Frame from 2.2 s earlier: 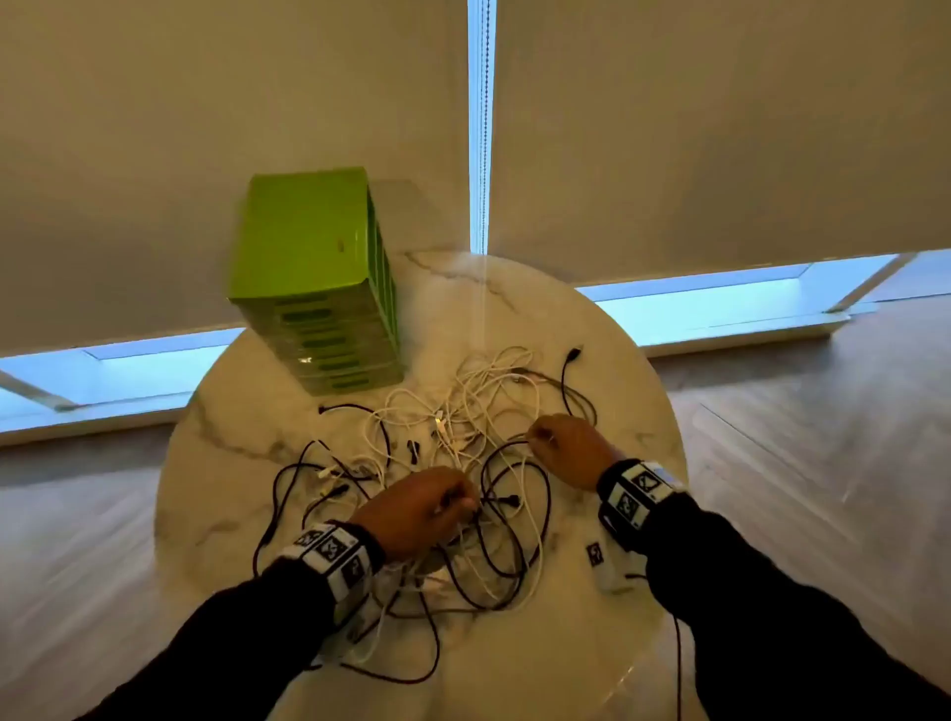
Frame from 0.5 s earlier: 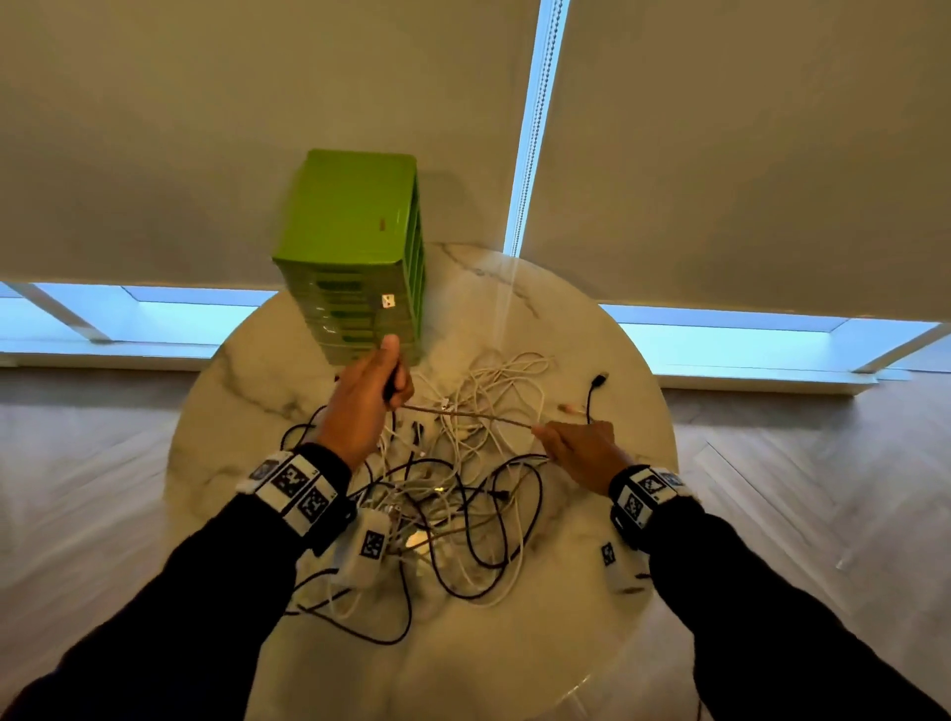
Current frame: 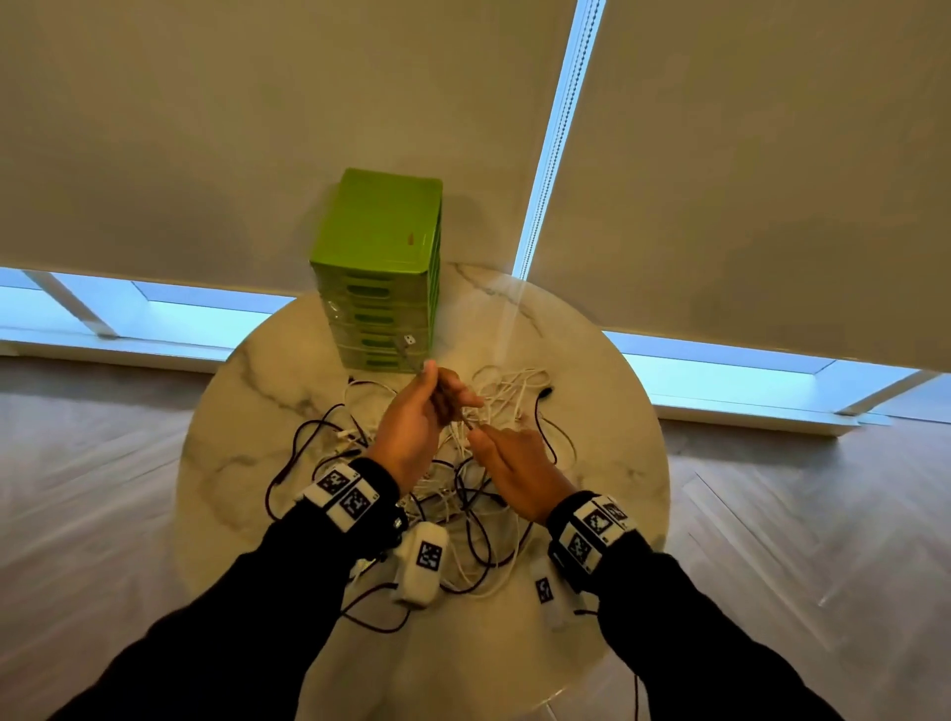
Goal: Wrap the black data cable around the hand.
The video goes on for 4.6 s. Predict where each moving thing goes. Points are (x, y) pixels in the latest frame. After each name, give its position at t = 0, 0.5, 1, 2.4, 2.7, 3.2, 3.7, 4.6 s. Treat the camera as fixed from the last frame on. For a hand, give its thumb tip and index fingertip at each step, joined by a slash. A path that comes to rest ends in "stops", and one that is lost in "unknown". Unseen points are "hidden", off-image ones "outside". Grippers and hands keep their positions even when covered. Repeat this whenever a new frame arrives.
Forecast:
dark grey cable with angled plug: (458, 412) (445, 396) (431, 393) (632, 458) (589, 528) (559, 465) (523, 425) (534, 512)
left hand: (425, 362)/(459, 386) (384, 348)/(402, 393) (409, 356)/(431, 382) (603, 412)/(616, 452) (585, 430)/(597, 470) (525, 410)/(545, 444) (521, 369)/(543, 354) (518, 421)/(539, 426)
right hand: (475, 431)/(477, 461) (504, 414)/(514, 440) (462, 428)/(469, 459) (712, 506)/(701, 540) (694, 602)/(695, 565) (617, 512)/(622, 528) (530, 599)/(513, 600) (569, 479)/(578, 463)

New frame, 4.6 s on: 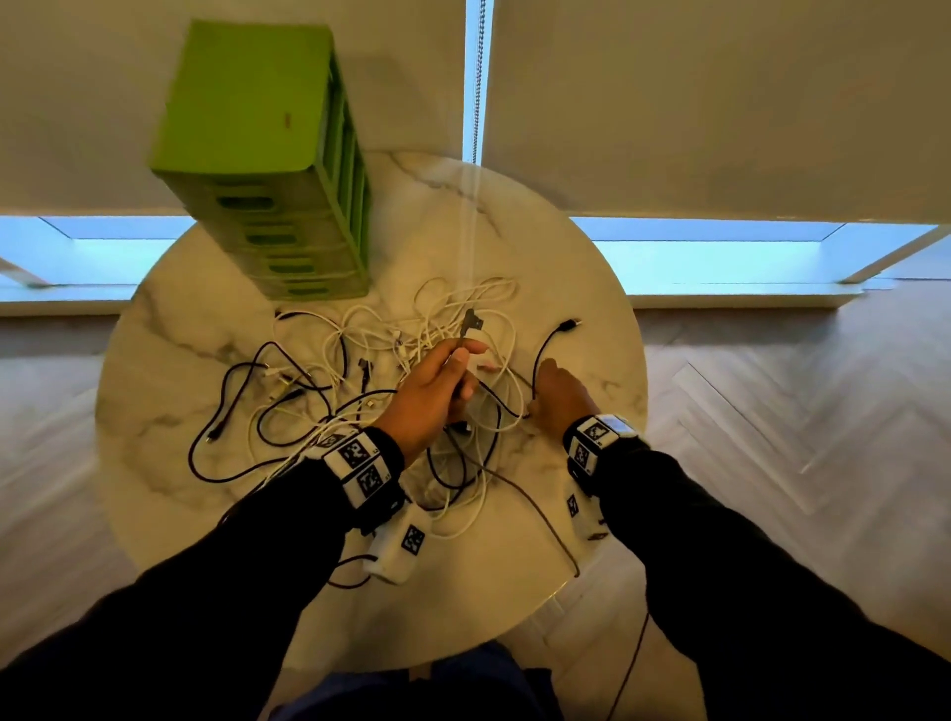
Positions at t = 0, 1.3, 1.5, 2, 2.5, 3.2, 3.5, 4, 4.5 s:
dark grey cable with angled plug: (475, 458) (461, 476) (459, 480) (439, 482) (448, 470) (439, 500) (423, 481) (361, 484) (413, 507)
pale cable with pink plug: (513, 379) (454, 370) (445, 379) (424, 374) (415, 398) (389, 358) (392, 336) (372, 335) (405, 370)
left hand: (458, 349)/(484, 352) (437, 348)/(458, 369) (447, 355)/(445, 371) (417, 348)/(440, 349) (320, 311)/(348, 323) (366, 316)/(395, 350) (315, 286)/(325, 320) (262, 260)/(319, 284) (400, 341)/(431, 364)
right hand: (536, 399)/(545, 379) (466, 374)/(465, 386) (455, 400)/(456, 412) (439, 385)/(433, 390) (454, 415)/(462, 441) (397, 386)/(398, 404) (438, 394)/(449, 426) (429, 339)/(441, 363) (402, 396)/(410, 421)

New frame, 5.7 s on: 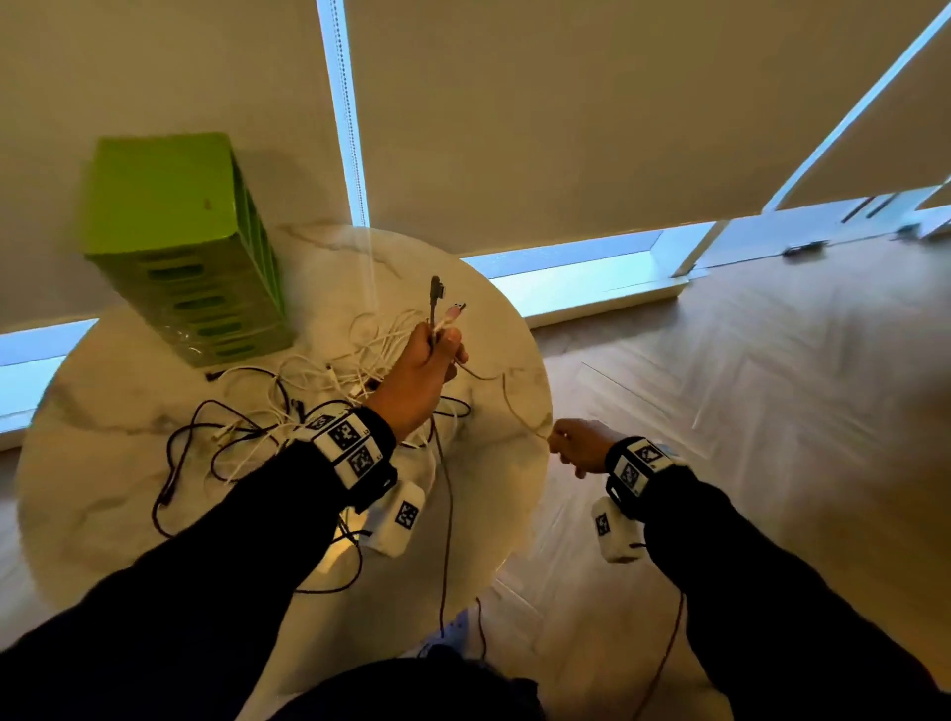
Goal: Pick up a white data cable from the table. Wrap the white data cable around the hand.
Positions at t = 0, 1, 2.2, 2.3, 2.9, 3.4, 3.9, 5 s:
dark grey cable with angled plug: (446, 476) (474, 458) (381, 362) (362, 366) (369, 487) (360, 492) (378, 481) (353, 539)
pale cable with pink plug: (502, 379) (450, 383) (385, 364) (366, 370) (383, 484) (387, 496) (404, 489) (380, 547)
black USB cable: (458, 412) (458, 412) (458, 412) (458, 412) (458, 412) (357, 377) (321, 360) (220, 442)
left hand: (452, 328)/(461, 321) (434, 339)/(448, 360) (294, 300)/(302, 330) (270, 286)/(283, 314) (296, 361)/(305, 379) (295, 365)/(315, 389) (292, 346)/(305, 363) (273, 375)/(292, 361)
right hand: (555, 439)/(555, 454) (459, 437)/(450, 398) (435, 360)/(447, 382) (405, 381)/(415, 416) (397, 397)/(403, 404) (391, 383)/(397, 381) (319, 350)/(334, 343) (288, 425)/(296, 433)

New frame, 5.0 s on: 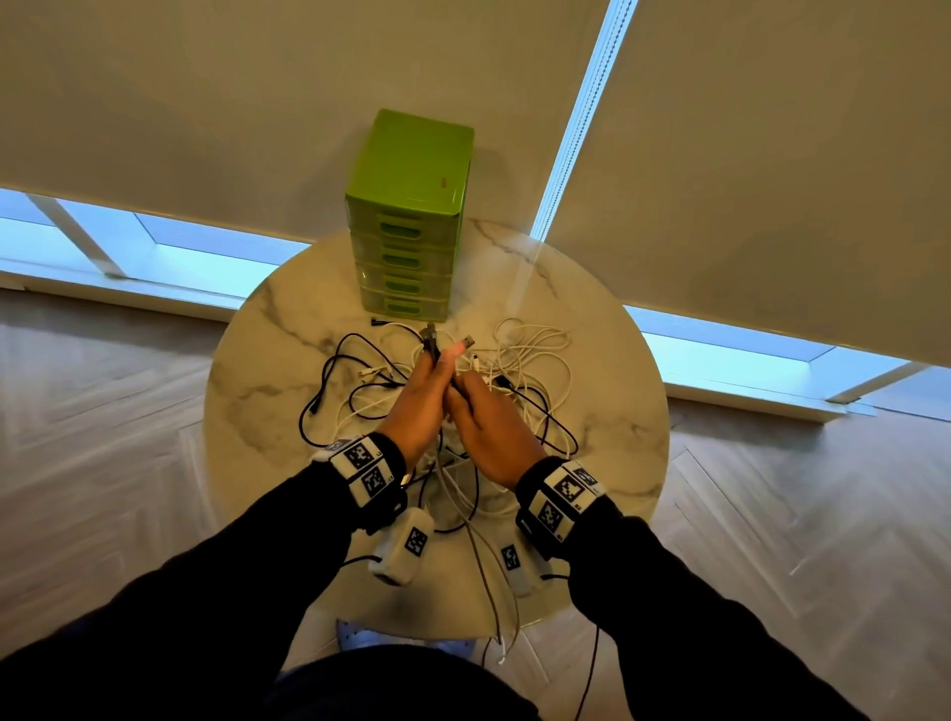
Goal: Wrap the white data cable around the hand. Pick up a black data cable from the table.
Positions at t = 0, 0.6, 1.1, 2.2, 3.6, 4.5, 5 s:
dark grey cable with angled plug: (461, 513) (387, 483) (381, 550) (421, 413) (582, 415) (544, 451) (531, 429)
pale cable with pink plug: (481, 532) (436, 496) (467, 540) (427, 413) (577, 461) (574, 507) (571, 514)
black USB cable: (449, 384) (425, 356) (426, 355) (445, 352) (613, 425) (592, 439) (595, 470)
left hand: (457, 343)/(467, 336) (348, 258)/(377, 269) (408, 303)/(421, 287) (423, 311)/(448, 309) (610, 371)/(621, 388) (598, 360)/(612, 391) (573, 337)/(585, 362)
right hand: (448, 390)/(448, 399) (482, 388)/(486, 412) (421, 369)/(422, 398) (443, 365)/(445, 400) (574, 507)/(561, 473) (568, 465)/(566, 455) (606, 490)/(623, 464)

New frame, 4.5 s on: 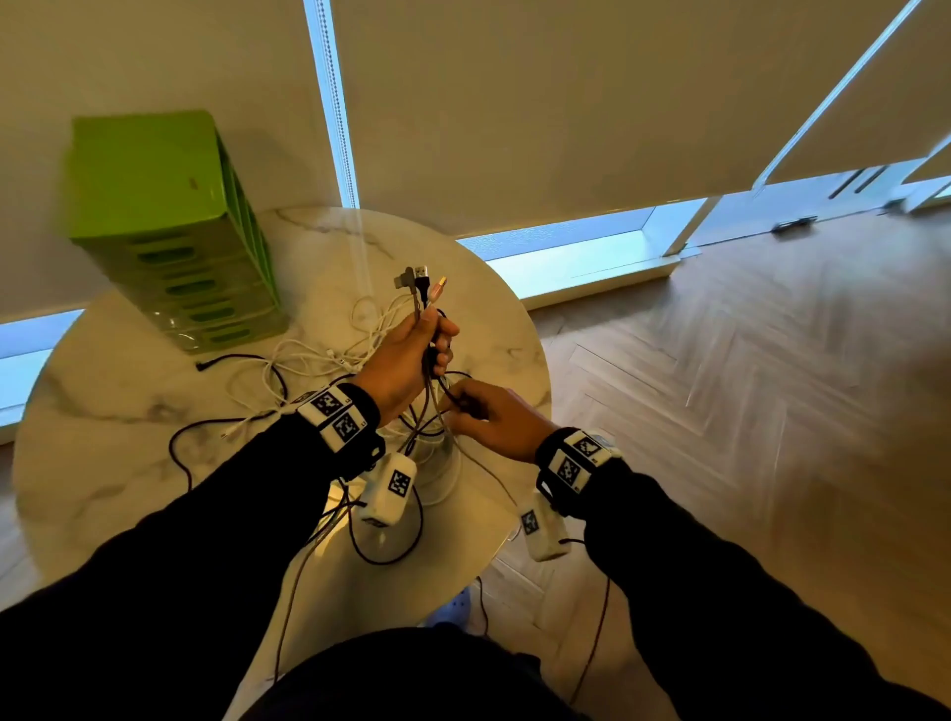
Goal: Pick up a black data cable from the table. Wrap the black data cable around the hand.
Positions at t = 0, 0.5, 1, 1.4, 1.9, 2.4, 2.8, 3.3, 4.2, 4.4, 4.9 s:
dark grey cable with angled plug: (416, 416) (394, 402) (377, 409) (370, 368) (355, 457) (350, 517) (359, 515) (369, 516) (349, 526) (350, 530) (256, 498)
pale cable with pink plug: (464, 453) (462, 461) (385, 408) (374, 366) (392, 498) (375, 534) (384, 540) (392, 544) (374, 556) (375, 560) (316, 565)
black USB cable: (446, 387) (468, 411) (396, 405) (376, 362) (355, 430) (388, 496) (382, 502) (387, 498) (367, 500) (359, 500) (278, 505)
white USB cable: hidden hidden hidden hidden (385, 399) (383, 433) (364, 338) (328, 379) (313, 411) (314, 417) (287, 359)
left hand: (429, 309)/(454, 333) (395, 296)/(415, 316) (334, 282)/(328, 316) (263, 273)/(250, 281) (314, 357)/(291, 364) (302, 378)/(285, 388) (305, 388)/(299, 400) (305, 369)/(326, 379) (266, 369)/(293, 392) (240, 371)/(270, 389) (180, 344)/(196, 387)
right hand: (445, 418)/(442, 409) (495, 421)/(503, 390) (389, 447)/(410, 451) (462, 413)/(465, 406) (372, 433)/(389, 459) (399, 442)/(399, 437) (372, 328)/(381, 336) (327, 401)/(332, 403) (330, 418)/(336, 428) (348, 425)/(366, 454) (369, 395)/(386, 414)

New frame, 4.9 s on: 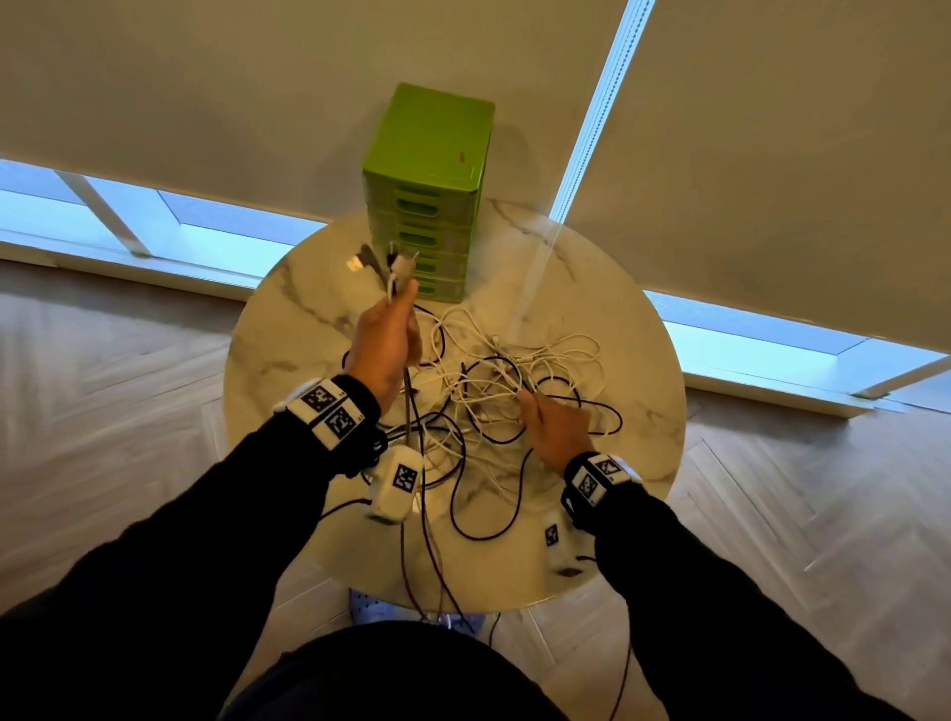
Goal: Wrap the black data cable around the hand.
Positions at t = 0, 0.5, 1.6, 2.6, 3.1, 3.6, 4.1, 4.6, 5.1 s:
dark grey cable with angled plug: (407, 431) (435, 445) (423, 438) (490, 445) (580, 487) (589, 510) (572, 496) (566, 440) (522, 346)
pale cable with pink plug: (426, 513) (444, 438) (437, 409) (521, 374) (632, 423) (603, 448) (577, 448) (569, 441) (525, 346)
black USB cable: (421, 446) (439, 438) (432, 438) (509, 433) (591, 506) (595, 513) (579, 500) (572, 447) (525, 349)
white USB cable: (473, 330) (478, 341) (465, 346) (552, 380) (651, 442) (635, 491) (638, 381) (571, 431) (528, 350)
left hand: (413, 283)/(410, 321) (447, 315)/(476, 331) (438, 299)/(453, 285) (525, 322)/(545, 314) (652, 374)/(664, 403) (628, 353)/(647, 375) (586, 343)/(602, 368) (587, 335)/(595, 349) (482, 263)/(472, 270)
right hand: (517, 392)/(519, 416) (473, 384)/(464, 412) (494, 366)/(492, 401) (572, 411)/(576, 452) (643, 447)/(634, 479) (652, 523)/(667, 478) (664, 422)/(650, 436) (543, 479)/(530, 451) (564, 432)/(564, 409)

